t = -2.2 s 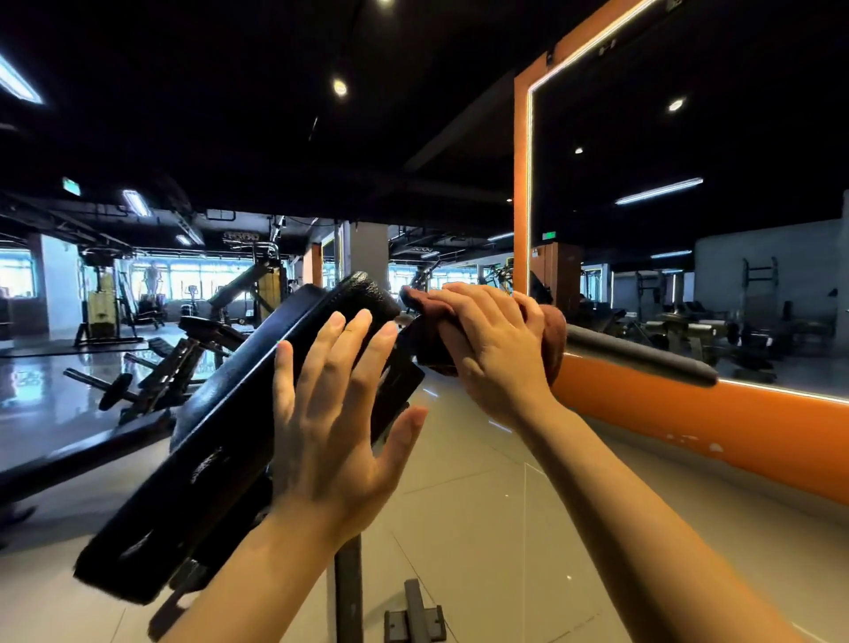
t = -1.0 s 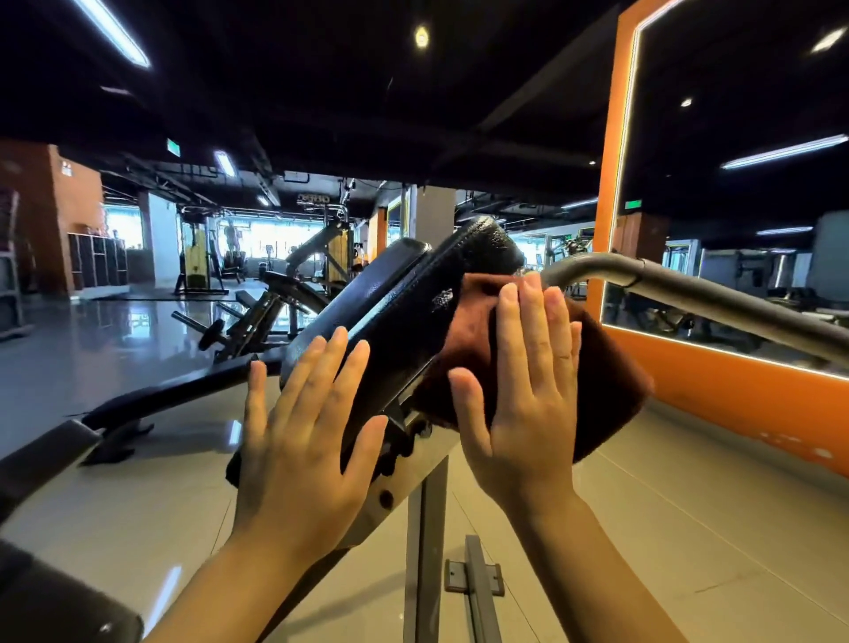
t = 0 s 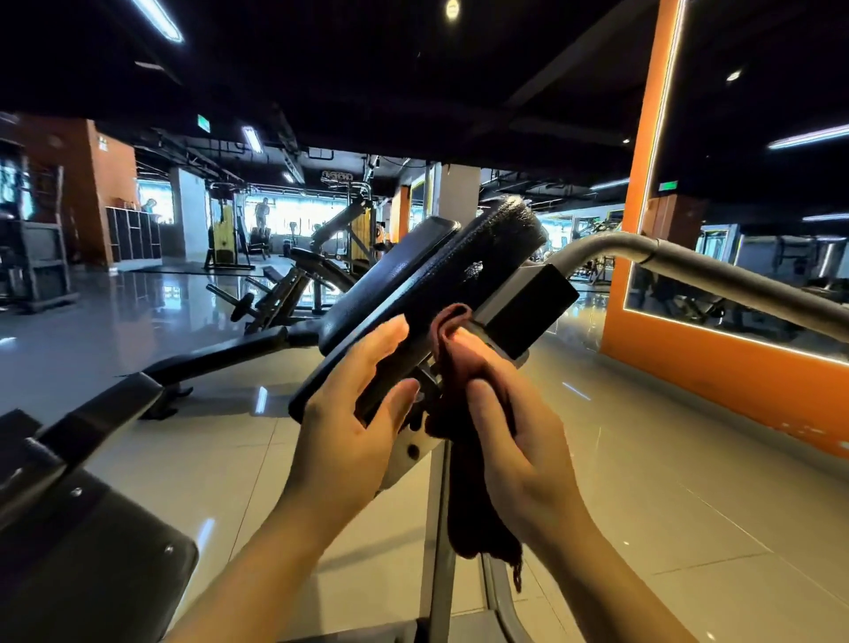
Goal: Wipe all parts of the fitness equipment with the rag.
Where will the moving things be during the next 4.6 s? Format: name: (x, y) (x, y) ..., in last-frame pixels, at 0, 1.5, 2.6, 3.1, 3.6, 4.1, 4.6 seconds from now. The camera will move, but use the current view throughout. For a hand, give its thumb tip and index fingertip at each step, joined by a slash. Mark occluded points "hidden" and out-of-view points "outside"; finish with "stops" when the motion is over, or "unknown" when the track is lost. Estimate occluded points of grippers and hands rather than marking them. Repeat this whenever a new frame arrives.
dark reddish-brown rag: (467, 437) (282, 497) (241, 397) (342, 269) (421, 269) (463, 224) (496, 251)
left hand: (425, 379)/(415, 317) (232, 408)/(240, 379) (375, 394)/(238, 313) (432, 241)/(383, 224) (481, 312)/(495, 263) (546, 219)/(542, 176) (507, 237)/(515, 201)
right hand: (462, 378)/(445, 332) (309, 370)/(308, 358) (257, 294)/(192, 288) (526, 240)/(512, 225) (533, 293)/(519, 257) (544, 289)/(521, 256) (549, 292)/(520, 261)

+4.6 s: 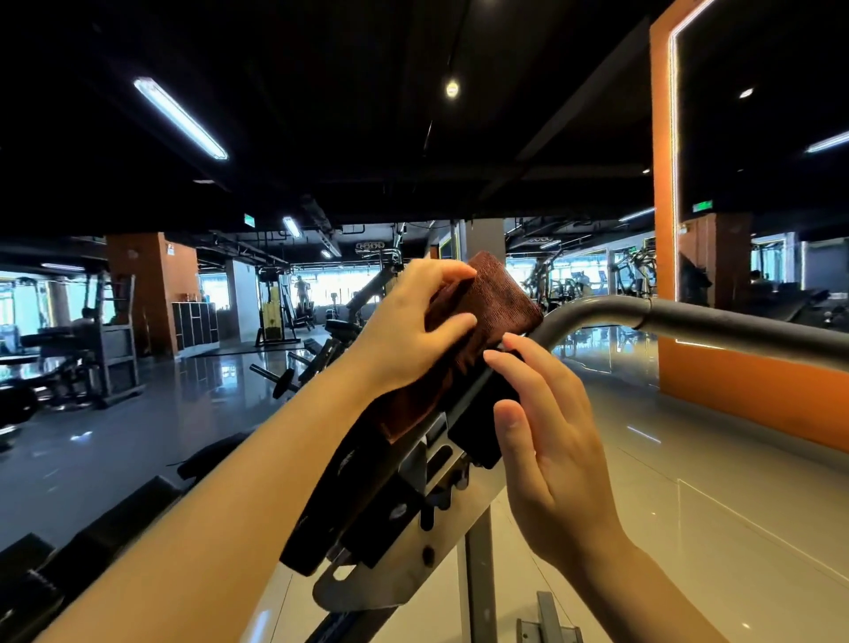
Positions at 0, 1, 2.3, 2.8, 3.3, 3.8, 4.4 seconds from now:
dark reddish-brown rag: (467, 331) (486, 297) (414, 421) (532, 291) (405, 384) (448, 351) (342, 472)
left hand: (474, 316)/(482, 274) (515, 293)/(514, 235) (416, 416)/(424, 361) (542, 297)/(549, 254) (412, 410)/(430, 370) (439, 348)/(462, 301) (372, 492)/(373, 438)
right hand: (510, 389)/(486, 346) (517, 382)/(500, 347) (501, 393)/(493, 344) (500, 394)/(502, 343) (494, 397)/(491, 344) (473, 393)/(489, 347) (471, 399)/(496, 345)

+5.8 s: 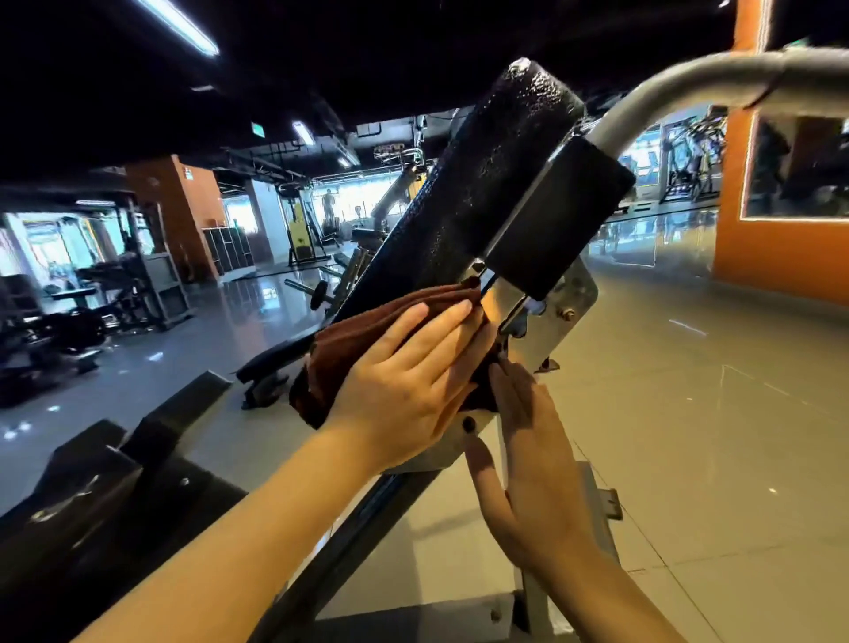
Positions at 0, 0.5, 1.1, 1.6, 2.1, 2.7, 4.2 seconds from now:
dark reddish-brown rag: (391, 345) (370, 396) (357, 393) (396, 363) (411, 303) (413, 279) (333, 370)
left hand: (457, 368)/(476, 320) (416, 419)/(429, 371) (398, 412)/(411, 358) (440, 385)/(450, 330) (461, 301)/(439, 236) (455, 256)/(441, 182) (379, 365)/(355, 303)
right hand: (461, 433)/(489, 353) (487, 449)/(490, 384) (501, 446)/(511, 377) (504, 364)/(534, 282) (508, 298)/(531, 192) (496, 310)/(530, 198) (401, 362)/(414, 317)

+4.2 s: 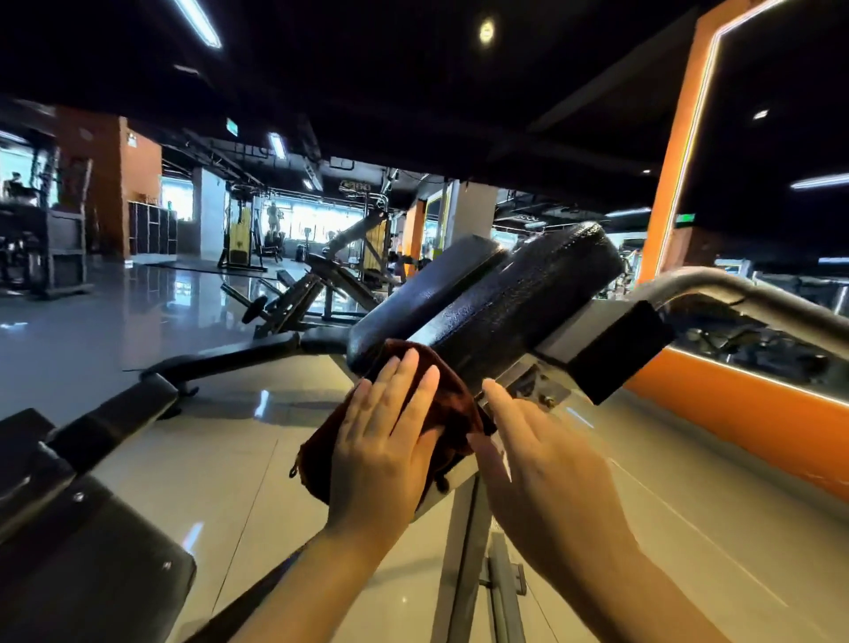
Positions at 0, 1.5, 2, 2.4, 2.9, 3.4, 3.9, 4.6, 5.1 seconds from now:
dark reddish-brown rag: (391, 418) (270, 481) (262, 436) (370, 382) (418, 334) (395, 346) (497, 264) (512, 258) (507, 267)
left hand: (432, 421)/(426, 364) (256, 441)/(256, 420) (271, 375)/(248, 361) (367, 328)/(377, 327) (431, 333)/(440, 308) (396, 349)/(419, 334) (504, 258)/(527, 256) (527, 251)/(547, 236) (491, 257)/(516, 286)
right hand: (472, 427)/(480, 389) (354, 438)/(351, 434) (301, 396)/(319, 385) (385, 346)/(371, 325) (464, 302)/(495, 279) (529, 317)/(550, 287) (567, 317)/(572, 304) (559, 311)/(577, 301) (553, 318)/(559, 311)

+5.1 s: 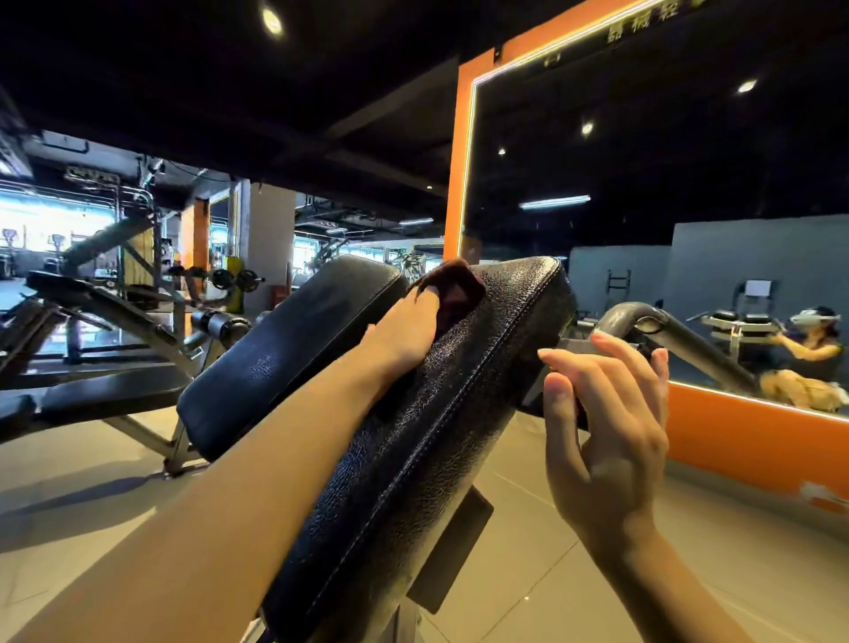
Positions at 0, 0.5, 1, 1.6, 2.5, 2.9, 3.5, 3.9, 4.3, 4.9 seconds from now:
dark reddish-brown rag: (438, 302) (407, 370) (384, 396) (376, 348) (422, 357) (448, 341) (397, 393) (468, 307) (362, 409) (352, 410)
left hand: (423, 293)/(444, 323) (436, 391)/(445, 331) (417, 438)/(439, 370) (430, 363)/(422, 317) (444, 322)/(453, 283) (492, 307)/(499, 267) (426, 361)/(441, 324) (502, 273)/(511, 264) (379, 361)/(381, 324) (380, 408)/(403, 342)
right hand: (562, 375)/(542, 359) (555, 380)/(542, 363) (419, 328)/(419, 341) (391, 257)/(389, 242) (535, 348)/(532, 309) (537, 341)/(543, 302) (546, 347)/(543, 307) (561, 347)/(550, 310) (551, 355)/(542, 318) (568, 363)/(552, 328)

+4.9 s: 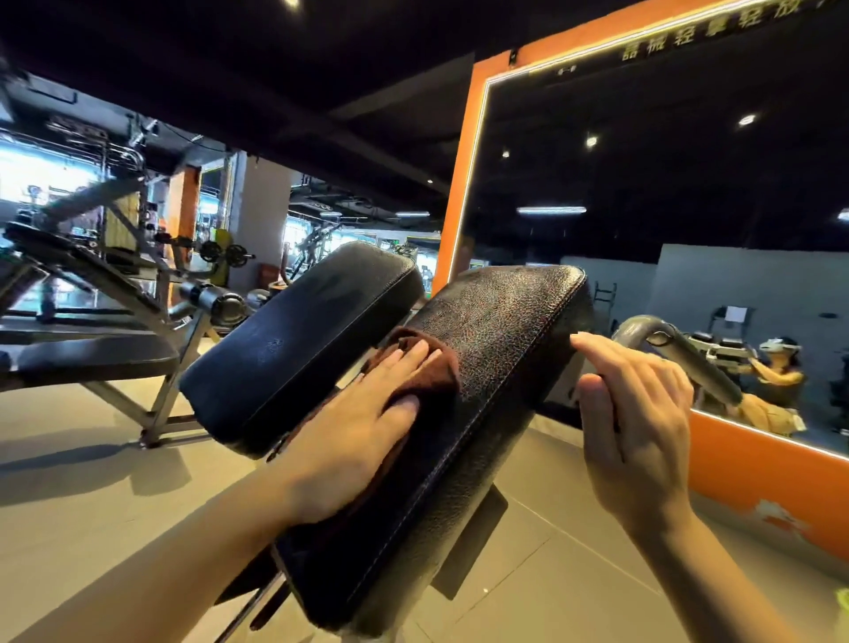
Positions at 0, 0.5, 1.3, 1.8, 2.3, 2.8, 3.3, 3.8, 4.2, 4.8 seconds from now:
dark reddish-brown rag: (385, 398) (477, 337) (421, 392) (434, 387) (509, 354) (487, 398) (334, 512) (278, 560) (370, 511) (372, 419)
left hand: (413, 399)/(437, 337) (521, 310)/(524, 291) (458, 360)/(476, 317) (483, 362)/(492, 317) (572, 365)/(596, 299) (508, 461)/(531, 398) (384, 419)/(401, 358) (192, 463)/(208, 460) (375, 449)/(357, 414) (409, 362)/(405, 324)
right hand: (595, 373)/(578, 338) (598, 363)/(579, 335) (596, 363)/(579, 342) (605, 375)/(581, 348) (637, 370)/(589, 340) (628, 368)/(625, 335) (440, 494)/(456, 392) (281, 376)/(273, 375) (323, 373)/(357, 348) (571, 370)/(577, 347)

